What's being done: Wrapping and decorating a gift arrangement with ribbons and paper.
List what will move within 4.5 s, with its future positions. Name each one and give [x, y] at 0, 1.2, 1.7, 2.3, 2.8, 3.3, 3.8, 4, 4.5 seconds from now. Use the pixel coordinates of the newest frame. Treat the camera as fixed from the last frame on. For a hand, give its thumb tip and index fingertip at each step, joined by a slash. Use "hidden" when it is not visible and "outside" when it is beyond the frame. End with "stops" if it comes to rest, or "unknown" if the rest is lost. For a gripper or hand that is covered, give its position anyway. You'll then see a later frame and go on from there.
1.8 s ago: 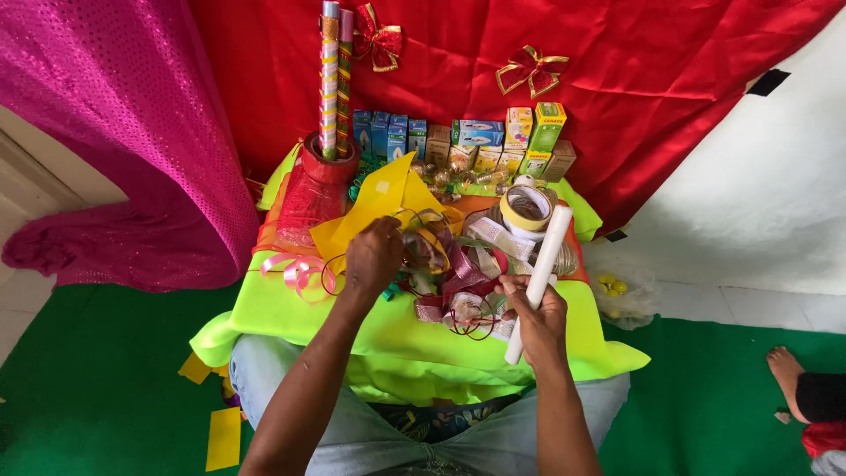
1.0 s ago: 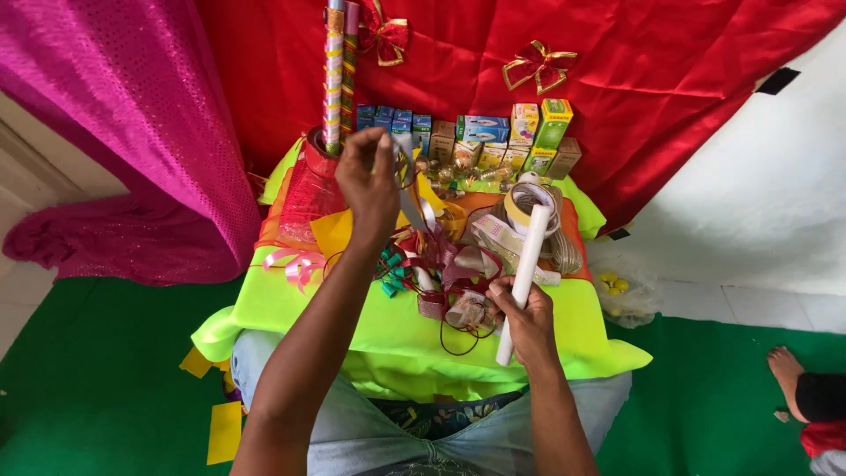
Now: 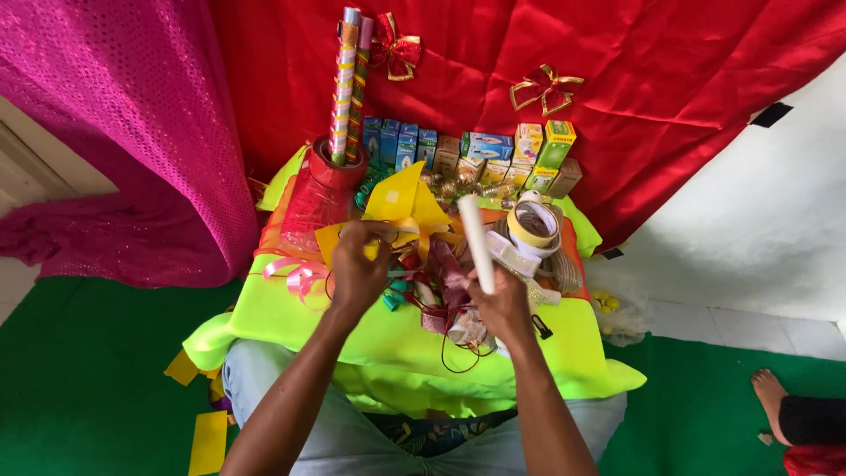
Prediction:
white paper tube: [481, 262] [599, 209] [533, 263] [492, 269] [516, 277] [524, 288] [495, 309] [485, 311] [486, 303]
pink glitter ribbon: [443, 259] [485, 194] [430, 246] [403, 296] [405, 282] [407, 268] stops
white curling ribbon: [402, 238] hidden hidden hidden [374, 265] stops
left hand: [387, 242]/[390, 231] [427, 165]/[427, 151] [407, 168]/[405, 142] [389, 257]/[370, 214] [415, 271]/[410, 234] [477, 294]/[470, 298] [438, 262]/[434, 258] [437, 267]/[433, 261] [441, 280]/[437, 270]
right hand: [464, 287]/[473, 285] [535, 228]/[547, 229] [500, 272]/[502, 271] [475, 298]/[483, 295] [487, 289]/[493, 290] [496, 294]/[497, 293] [483, 321]/[471, 311] [481, 321]/[468, 325] [473, 325]/[482, 318]

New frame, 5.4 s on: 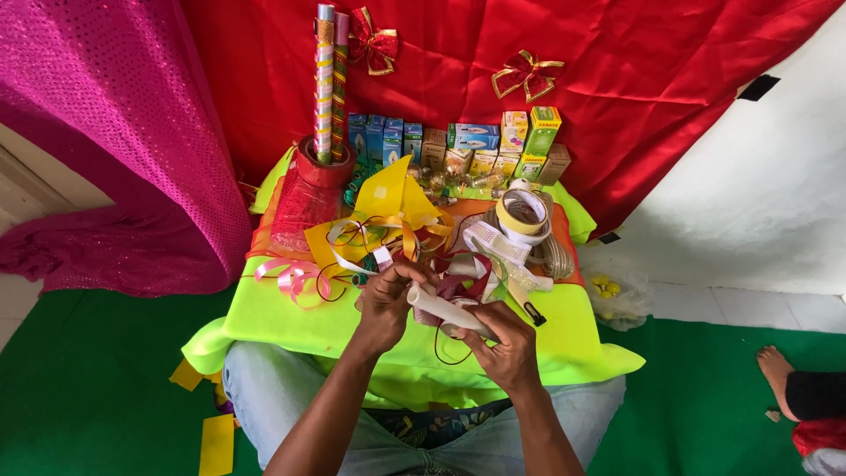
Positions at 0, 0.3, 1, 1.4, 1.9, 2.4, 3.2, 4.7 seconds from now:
white paper tube: [453, 315] [459, 310] [456, 310] [449, 310] [456, 318] [455, 318] [475, 303] [596, 273]
pink glitter ribbon: [385, 260] [385, 260] [385, 260] [385, 260] [385, 260] [385, 260] [385, 260] [485, 289]
left hand: [422, 284]/[425, 285] [412, 280]/[431, 275] [427, 306]/[426, 282] [421, 302]/[419, 282] [424, 309]/[422, 286] [422, 308]/[420, 275] [447, 303]/[445, 297] [374, 294]/[384, 284]
right hand: [456, 330]/[464, 309] [461, 327]/[466, 308] [458, 321]/[461, 308] [456, 322]/[462, 300] [430, 315]/[422, 290] [431, 314]/[425, 291] [450, 308]/[461, 288] [578, 235]/[597, 239]

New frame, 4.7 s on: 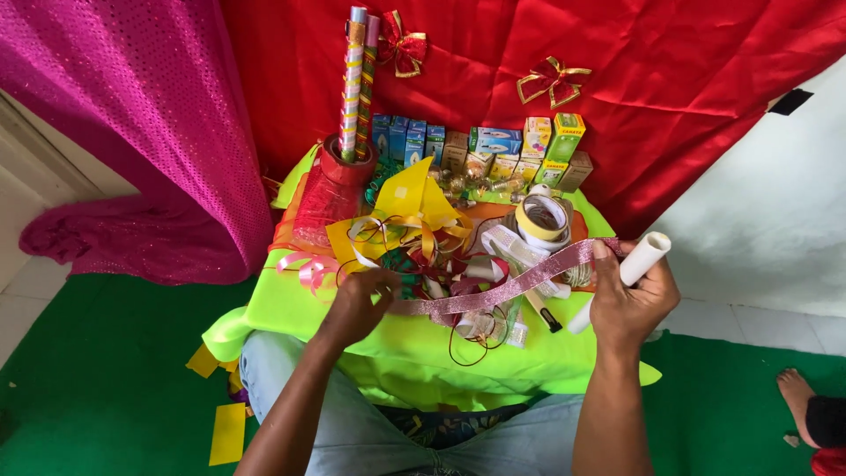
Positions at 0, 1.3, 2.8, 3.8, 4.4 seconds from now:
white paper tube: [619, 280] [512, 290] [525, 308] [528, 302] [531, 303]
pink glitter ribbon: [505, 291] [458, 283] [424, 288] [476, 263] [450, 258]
left hand: [393, 291]/[404, 282] [403, 291]/[412, 288] [373, 271]/[371, 273] [479, 270]/[486, 250] [443, 252]/[464, 245]
right hand: [602, 242]/[620, 246] [490, 288]/[493, 279] [494, 293]/[500, 288] [494, 261]/[498, 253] [502, 264]/[505, 261]

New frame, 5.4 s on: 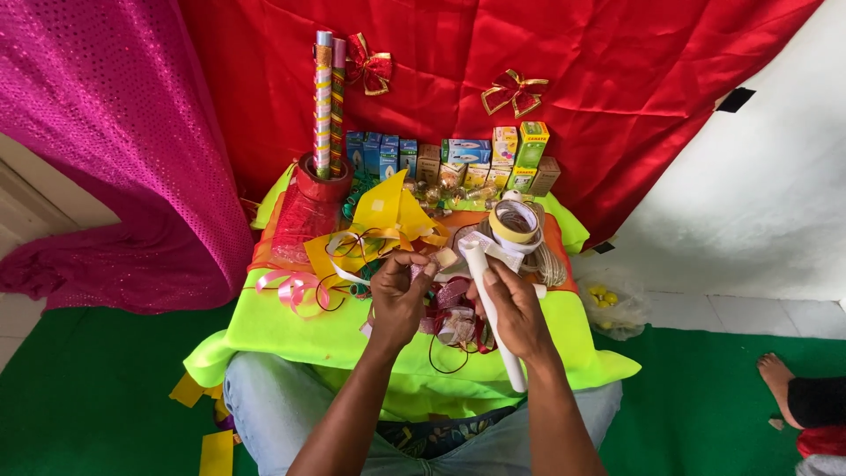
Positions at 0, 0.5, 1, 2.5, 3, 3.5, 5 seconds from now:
white paper tube: [496, 315] [484, 320] [475, 308] [468, 305] [461, 308] [468, 317] [466, 304]
pink glitter ribbon: [426, 278] [426, 279] [427, 286] [434, 311] [434, 311] [439, 298] [444, 294]
left hand: [431, 270]/[425, 266] [438, 275]/[428, 254] [440, 285]/[434, 265] [447, 299]/[447, 278] [439, 299]/[443, 281] [431, 301]/[440, 273] [441, 303]/[432, 270]
right hand: [492, 278]/[472, 258] [467, 295]/[457, 260] [464, 297]/[454, 261] [458, 314]/[456, 276] [451, 314]/[446, 284] [456, 328]/[454, 286] [456, 310]/[447, 283]

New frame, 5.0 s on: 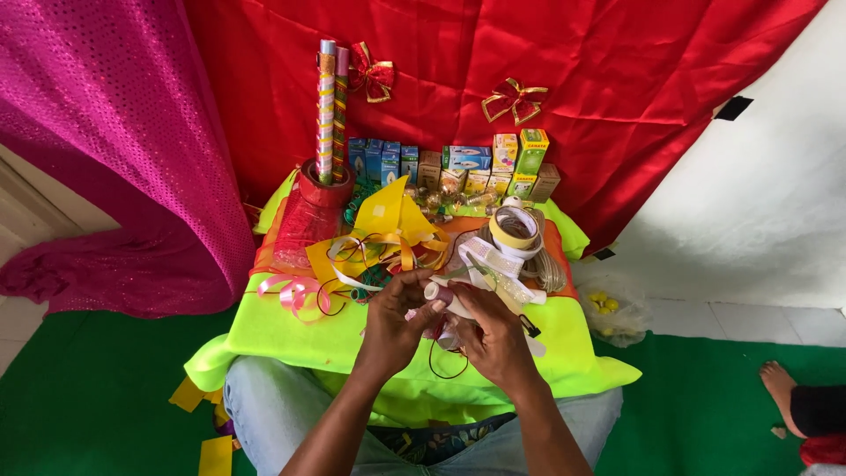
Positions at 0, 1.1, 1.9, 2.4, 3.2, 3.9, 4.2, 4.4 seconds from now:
white paper tube: [465, 308] [499, 325] [508, 341] [500, 329] [494, 255] [450, 258] [453, 245] [457, 236]
yellow paper sheet: [379, 210] [379, 210] [402, 220] [367, 121] [490, 208] [436, 206] [442, 191] [442, 184]
pink glitter ribbon: [444, 297] [393, 290] stops
left hand: [441, 306]/[432, 274] [444, 239]/[457, 228] [383, 200]/[385, 185] [331, 87]/[325, 89] [483, 228]/[489, 211] [415, 199]/[426, 203] [419, 181]/[425, 196] [413, 178]/[426, 188]
right hand: [455, 314]/[447, 287] [498, 280]/[481, 277] [501, 303]/[484, 294] [495, 296]/[488, 279] [482, 246]/[509, 238] [533, 254]/[513, 232] [492, 242]/[478, 217] [462, 258]/[457, 218]

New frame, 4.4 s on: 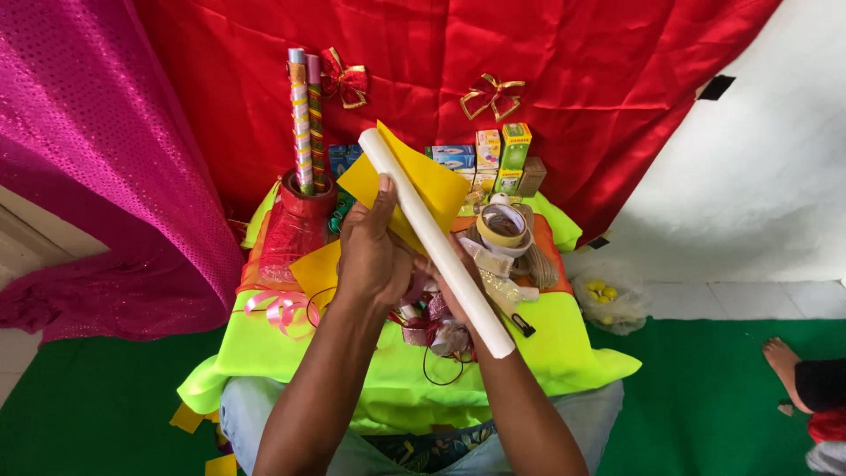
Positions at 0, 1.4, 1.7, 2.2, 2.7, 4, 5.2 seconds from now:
white paper tube: [435, 243] [423, 286] [397, 280] [399, 306] [412, 302] [414, 329] [415, 334]
yellow paper sheet: [412, 192] [427, 251] [409, 267] [419, 294] [421, 287] [414, 344] [418, 352]
left hand: [384, 187]/[399, 196] [377, 222]/[403, 224] [352, 237]/[366, 237] [359, 261]/[357, 268] [363, 270]/[365, 262] [363, 327]/[352, 317] [342, 331]/[339, 325]
right hand: [444, 263]/[438, 222] [499, 276]/[461, 256] [477, 299]/[476, 301] [486, 313]/[484, 323] [467, 353]/[477, 313] [487, 338]/[492, 321] [498, 337]/[496, 328]

